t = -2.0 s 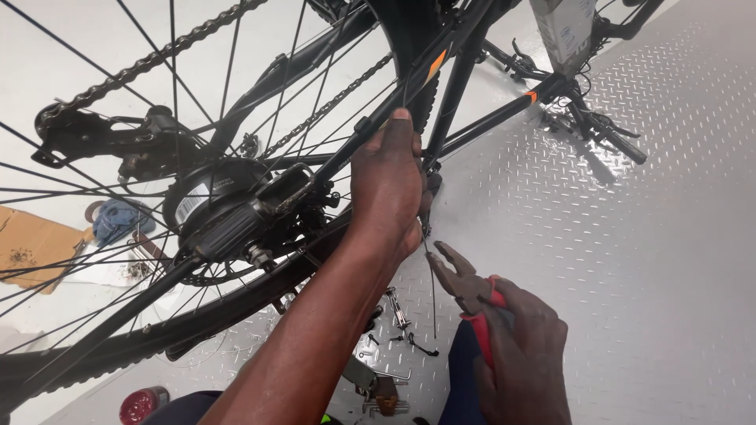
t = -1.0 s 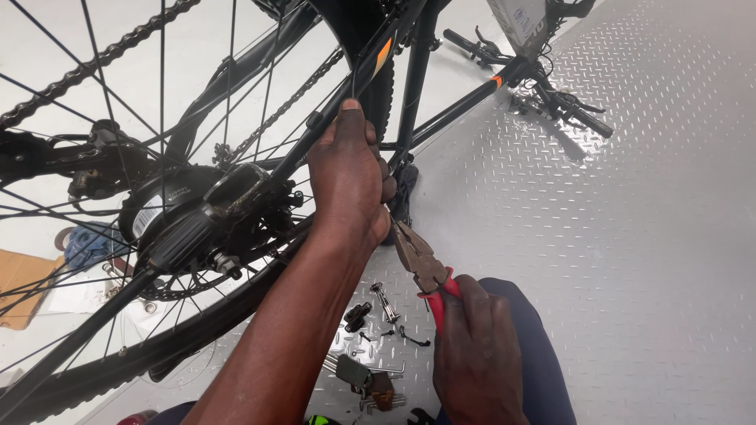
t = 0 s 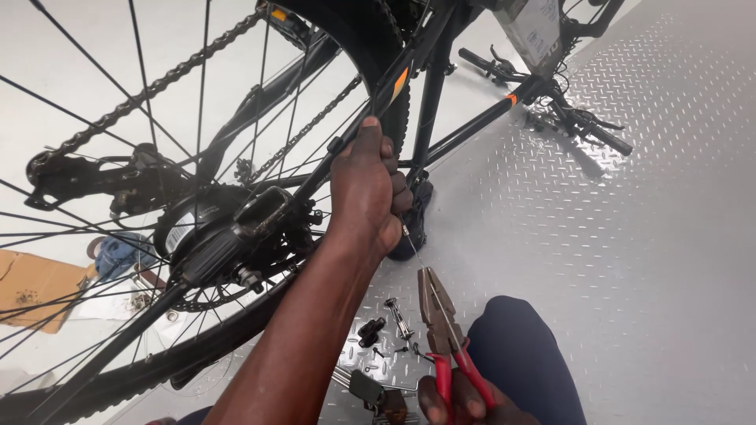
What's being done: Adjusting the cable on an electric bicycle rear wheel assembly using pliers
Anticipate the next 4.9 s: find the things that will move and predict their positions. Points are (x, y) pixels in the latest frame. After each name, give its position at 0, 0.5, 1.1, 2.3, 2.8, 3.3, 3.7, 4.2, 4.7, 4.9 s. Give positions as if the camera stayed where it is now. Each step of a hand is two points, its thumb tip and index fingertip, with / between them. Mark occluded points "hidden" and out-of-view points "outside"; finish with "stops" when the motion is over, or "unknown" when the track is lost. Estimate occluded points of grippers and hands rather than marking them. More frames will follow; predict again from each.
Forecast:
red-handled pliers: (446, 340) (465, 312) (457, 287) hidden hidden hidden (498, 345) (498, 338) (485, 306) (470, 308)
brake cable with black housing: (406, 233) (413, 234) (414, 230) (420, 230) (416, 210) (420, 215) (429, 224) (429, 228) stops
left hand: (368, 119)/(383, 154) (376, 120)/(392, 154) (369, 118)/(388, 150) (382, 110)/(401, 135) (354, 98)/(370, 121) (366, 98)/(383, 127) (378, 105)/(394, 133) (379, 108)/(392, 134) (372, 106)/(389, 128) (372, 107)/(388, 129)
right hand: outside/(463, 411) (473, 365)/(468, 315) (475, 319)/(466, 290) unknown

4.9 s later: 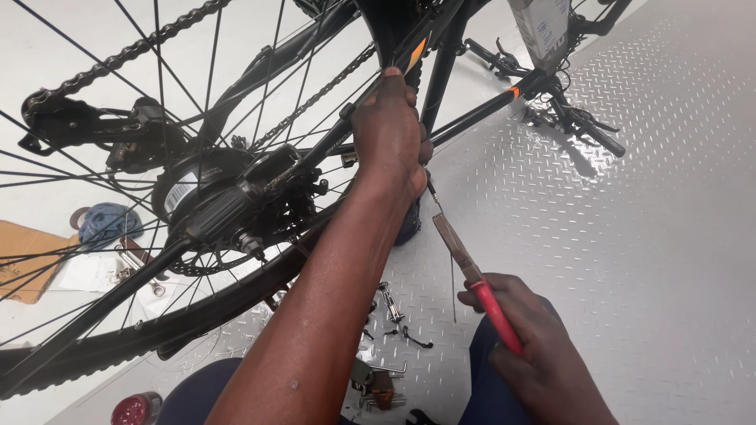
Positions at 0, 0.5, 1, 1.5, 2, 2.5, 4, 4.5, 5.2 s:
red-handled pliers: (476, 281) (470, 307) (457, 300) (462, 278) (464, 283) (473, 282) (443, 297) (428, 297) (463, 298)
brake cable with black housing: (435, 198) (433, 200) (432, 201) (432, 202) (430, 201) (437, 202) (426, 205) (401, 210) (323, 209)
left hand: (390, 71)/(406, 94) (397, 76)/(405, 89) (391, 73)/(405, 100) (391, 72)/(407, 102) (389, 68)/(405, 102) (394, 70)/(411, 102) (451, 294)/(458, 292) (447, 295)/(433, 295) (380, 251)/(369, 251)
right hand: (503, 359)/(459, 304) (500, 400)/(510, 368) (473, 381)/(439, 323) (477, 333)/(464, 280) (468, 320)/(462, 287) (487, 314)/(479, 281) unknown

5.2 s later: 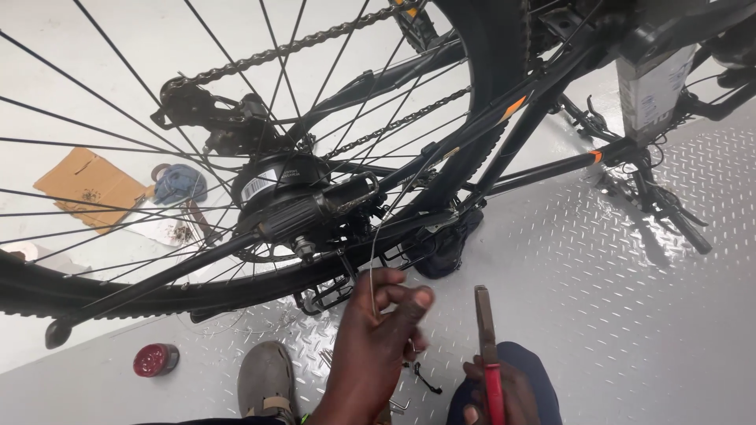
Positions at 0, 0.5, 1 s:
red-handled pliers: (489, 357) (446, 353) (434, 349)
brake cable with black housing: (377, 233) (416, 234) (430, 245)
left hand: (421, 290)/(409, 285) (386, 320)/(397, 314) (414, 333)/(410, 320)
right hand: (469, 408)/(471, 367) (442, 361)/(438, 370) (426, 403)/(417, 373)

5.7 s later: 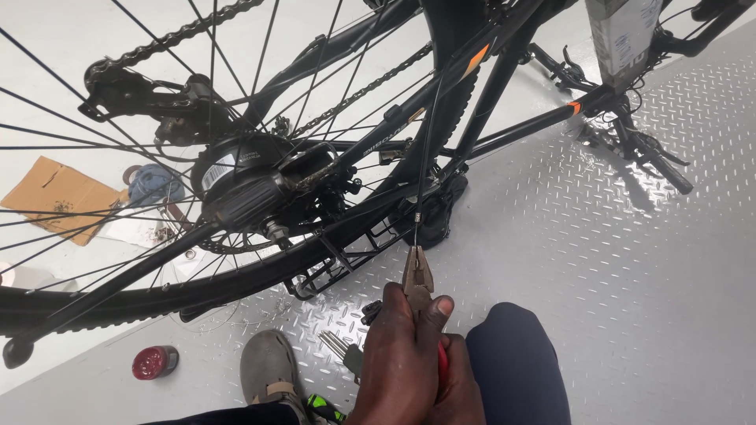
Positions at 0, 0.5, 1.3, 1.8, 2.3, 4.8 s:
red-handled pliers: (425, 316) (454, 327) (430, 325) (447, 336) (452, 329) (443, 318)
brake cable with black housing: (418, 217) (443, 223) (416, 215) (410, 212) (398, 208) (430, 220)
left hand: (442, 301)/(423, 316) (477, 308)/(471, 305) (449, 301)/(449, 301) (420, 272)/(441, 268) (407, 284)/(412, 274) (457, 295)/(450, 306)

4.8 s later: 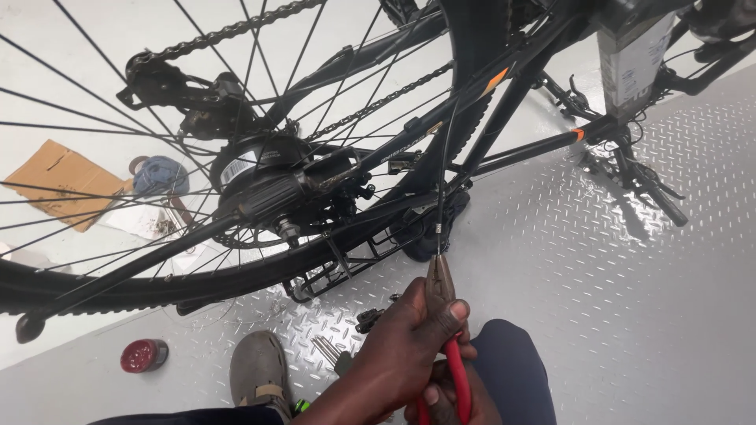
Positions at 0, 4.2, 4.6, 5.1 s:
brake cable with black housing: (438, 228) (434, 225) (425, 220) (440, 222)
left hand: (462, 302)/(454, 313) (450, 298)/(451, 311) (442, 295)/(445, 308) (457, 305)/(457, 306)
right hand: (429, 385)/(436, 336) (449, 350)/(437, 337) unknown

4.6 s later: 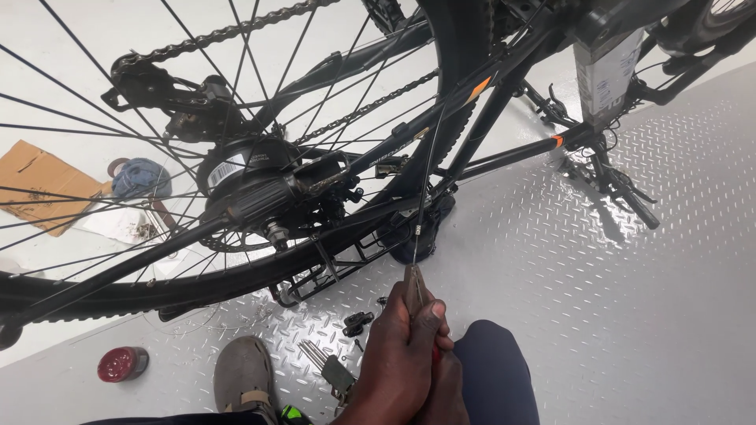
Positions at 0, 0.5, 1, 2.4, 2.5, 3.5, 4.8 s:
red-handled pliers: (425, 328) (432, 339) (423, 333) (365, 364) stops
brake cable with black housing: (418, 230) (433, 233) (427, 231) (374, 202) (373, 202) (333, 230) (337, 227)
left hand: (435, 304)/(438, 316) (451, 314)/(450, 314) (438, 310)/(442, 315) (364, 307)/(380, 319) (360, 310)/(373, 321) (314, 249)/(327, 253) (317, 248)/(330, 263)

